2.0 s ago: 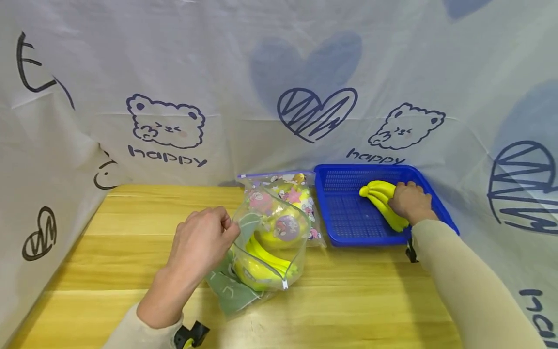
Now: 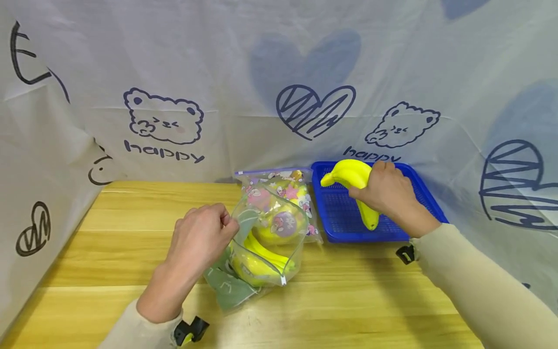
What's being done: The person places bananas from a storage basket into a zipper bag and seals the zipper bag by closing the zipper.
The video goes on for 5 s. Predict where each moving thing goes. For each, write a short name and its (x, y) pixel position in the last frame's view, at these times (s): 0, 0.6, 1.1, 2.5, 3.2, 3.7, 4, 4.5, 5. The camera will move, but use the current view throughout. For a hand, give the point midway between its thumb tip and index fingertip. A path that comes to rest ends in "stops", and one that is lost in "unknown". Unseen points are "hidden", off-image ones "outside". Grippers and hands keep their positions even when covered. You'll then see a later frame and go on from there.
yellow banana bunch: (357, 181) (322, 199) (288, 221) (268, 238) (252, 225) (259, 231) (257, 230) (259, 228) (269, 235)
clear zipper bag with green print: (253, 260) (254, 260) (256, 264) (250, 267) (243, 263) (243, 260) (243, 258) (245, 256) (268, 260)
left hand: (227, 224) (229, 221) (236, 222) (248, 223) (230, 214) (225, 213) (232, 204) (249, 179) (223, 195)
right hand: (357, 184) (324, 200) (293, 223) (262, 219) (254, 227) (276, 259) (275, 263) (281, 252) (320, 229)

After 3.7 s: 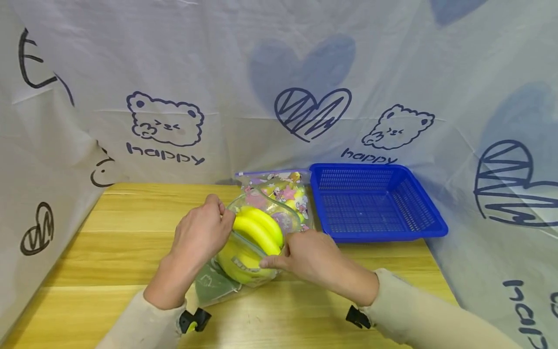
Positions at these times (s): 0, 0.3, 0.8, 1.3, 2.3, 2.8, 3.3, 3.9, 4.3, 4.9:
yellow banana bunch: (258, 230) (256, 229) (258, 226) (267, 233) (264, 240) stops
clear zipper bag with green print: (242, 258) (242, 256) (244, 254) (266, 257) (257, 247) (258, 246) (256, 247) (258, 250) stops
left hand: (225, 212) (231, 203) (248, 179) (222, 194) (199, 193) (197, 191) (245, 186) (294, 188) (283, 191) (282, 194)
right hand: (275, 257) (274, 261) (279, 250) (318, 227) (316, 189) (316, 189) (304, 187) (300, 190) (306, 193) (303, 195)

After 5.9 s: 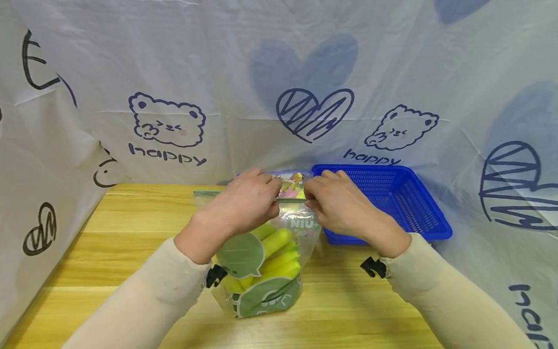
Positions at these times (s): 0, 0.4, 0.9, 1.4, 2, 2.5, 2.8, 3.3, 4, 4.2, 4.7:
yellow banana bunch: (269, 243) (272, 243) (275, 242) (281, 242) (275, 239) (272, 235) (269, 231) (265, 230) (237, 235) (226, 232) (219, 233)
clear zipper bag with green print: (262, 254) (263, 253) (264, 254) (270, 253) (264, 251) (263, 248) (263, 247) (261, 244) (227, 252) (217, 251) (217, 244)
left hand: (272, 198) (266, 201) (251, 201) (226, 202) (204, 198) (226, 197) (246, 211) (263, 230) (227, 226) (215, 223) (221, 246)
right hand: (304, 202) (303, 203) (310, 204) (319, 204) (310, 203) (304, 200) (300, 193) (294, 206) (248, 240) (237, 247) (235, 252)

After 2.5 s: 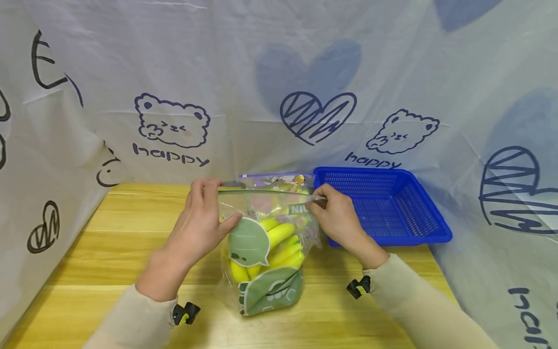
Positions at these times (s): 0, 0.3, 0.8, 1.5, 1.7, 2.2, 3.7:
yellow banana bunch: (275, 236) (272, 232) (268, 230) (240, 235) (229, 232) (222, 234) hidden
clear zipper bag with green print: (266, 248) (266, 247) (264, 244) (230, 252) (220, 251) (220, 244) hidden
left hand: (229, 198) (250, 212) (265, 230) (230, 226) (218, 223) (224, 246) unknown
right hand: (306, 201) (303, 194) (297, 207) (250, 240) (239, 248) (237, 253) unknown

